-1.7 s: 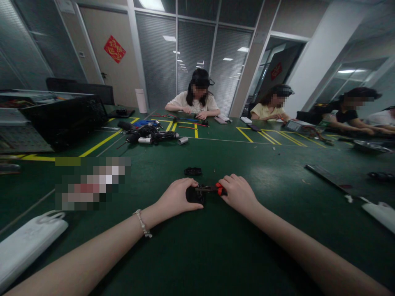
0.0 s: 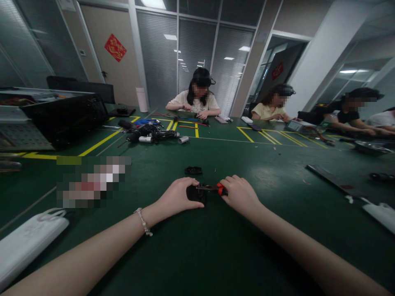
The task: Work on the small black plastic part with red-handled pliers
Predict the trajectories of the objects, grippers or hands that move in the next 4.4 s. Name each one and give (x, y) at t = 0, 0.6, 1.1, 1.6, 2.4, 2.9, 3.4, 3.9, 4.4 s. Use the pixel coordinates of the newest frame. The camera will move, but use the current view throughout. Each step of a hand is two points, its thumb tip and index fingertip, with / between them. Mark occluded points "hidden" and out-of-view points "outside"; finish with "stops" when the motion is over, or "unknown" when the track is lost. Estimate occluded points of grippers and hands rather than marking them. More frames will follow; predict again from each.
red-handled pliers: (217, 189) (217, 189) (218, 188) (218, 189) (218, 190) (218, 189) (220, 187) (233, 175) (232, 172)
right hand: (223, 192)/(221, 186) (226, 192)/(222, 182) (226, 191)/(220, 181) (225, 191)/(220, 183) (226, 192)/(222, 183) (226, 192)/(222, 182) (225, 191)/(222, 186) (236, 180)/(236, 175) (234, 177)/(235, 170)

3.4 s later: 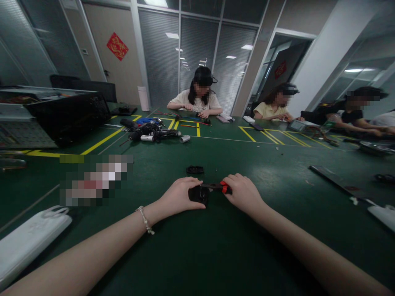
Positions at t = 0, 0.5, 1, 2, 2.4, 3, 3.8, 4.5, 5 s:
red-handled pliers: (222, 187) (234, 175) (234, 172) stops
black plastic part with silver trim: (198, 194) (198, 193) (198, 193) (198, 193) (195, 182) (169, 168) stops
left hand: (205, 209)/(203, 182) (204, 208)/(203, 181) (204, 208)/(204, 181) (204, 207)/(204, 181) (200, 193)/(196, 172) (174, 176)/(170, 159) (172, 168)/(174, 162) (201, 178)/(191, 161) (199, 179)/(193, 158)
right hand: (226, 191)/(224, 185) (237, 180)/(238, 175) (236, 176)/(237, 170) (237, 174)/(238, 168) (234, 173)/(236, 167) stops

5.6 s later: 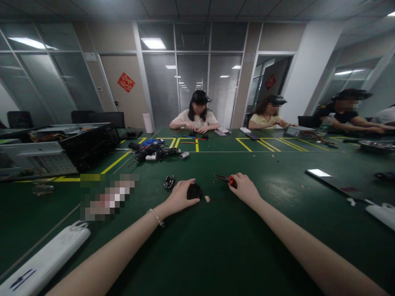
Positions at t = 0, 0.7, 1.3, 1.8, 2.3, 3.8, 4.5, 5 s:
red-handled pliers: (230, 181) (232, 180) (217, 192) (213, 198) (214, 199) (213, 200) (214, 199) (216, 194)
rounded black plastic shell: (194, 192) (193, 201) (194, 200) (196, 205) stops
left hand: (198, 200)/(196, 180) (198, 213)/(197, 189) (200, 213)/(198, 186) (202, 223)/(202, 190) (202, 223)/(203, 191) stops
right hand: (230, 185)/(230, 178) (231, 183)/(231, 177) (220, 196)/(215, 189) (219, 202)/(214, 193) (219, 203)/(214, 194) (221, 202)/(214, 194) (221, 202)/(215, 195) (220, 198)/(214, 188)

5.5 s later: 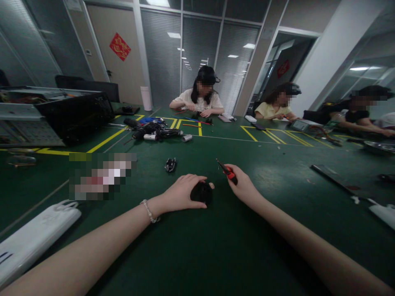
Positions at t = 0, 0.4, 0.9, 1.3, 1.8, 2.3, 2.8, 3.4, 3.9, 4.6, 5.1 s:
red-handled pliers: (229, 173) (231, 171) (232, 171) (234, 169) (229, 174) (232, 170) (238, 165) (233, 173) (222, 182) (235, 170) (220, 184)
right hand: (231, 180)/(224, 168) (228, 180)/(225, 170) (228, 174)/(227, 167) (235, 174)/(230, 166) (232, 181)/(227, 173) (227, 175)/(231, 174) (233, 168)/(235, 165) (228, 177)/(227, 170) (222, 187)/(220, 179) (230, 172)/(226, 165) (220, 186)/(219, 179)

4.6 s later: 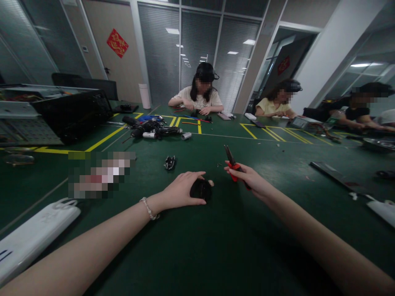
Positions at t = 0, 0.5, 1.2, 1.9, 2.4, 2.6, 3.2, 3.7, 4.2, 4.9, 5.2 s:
red-handled pliers: (235, 167) (219, 181) (217, 182) stops
right hand: (230, 169)/(225, 163) (220, 184)/(218, 177) (219, 186)/(216, 178) (221, 185)/(218, 180) stops

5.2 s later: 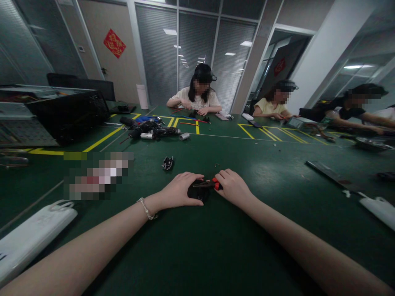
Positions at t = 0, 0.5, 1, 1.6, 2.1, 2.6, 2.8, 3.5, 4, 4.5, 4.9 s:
red-handled pliers: (213, 183) (214, 183) (219, 180) (229, 162) (229, 163) (223, 174) (218, 179) (222, 170) (223, 170) (235, 165) (235, 168)
right hand: (217, 186)/(216, 180) (216, 186)/(217, 180) (218, 183)/(219, 178) (227, 169)/(226, 160) (228, 169)/(226, 158) (221, 180)/(220, 171) (219, 185)/(216, 175) (222, 177)/(219, 167) (223, 177)/(219, 168) (234, 165)/(229, 160) (233, 163)/(229, 163)

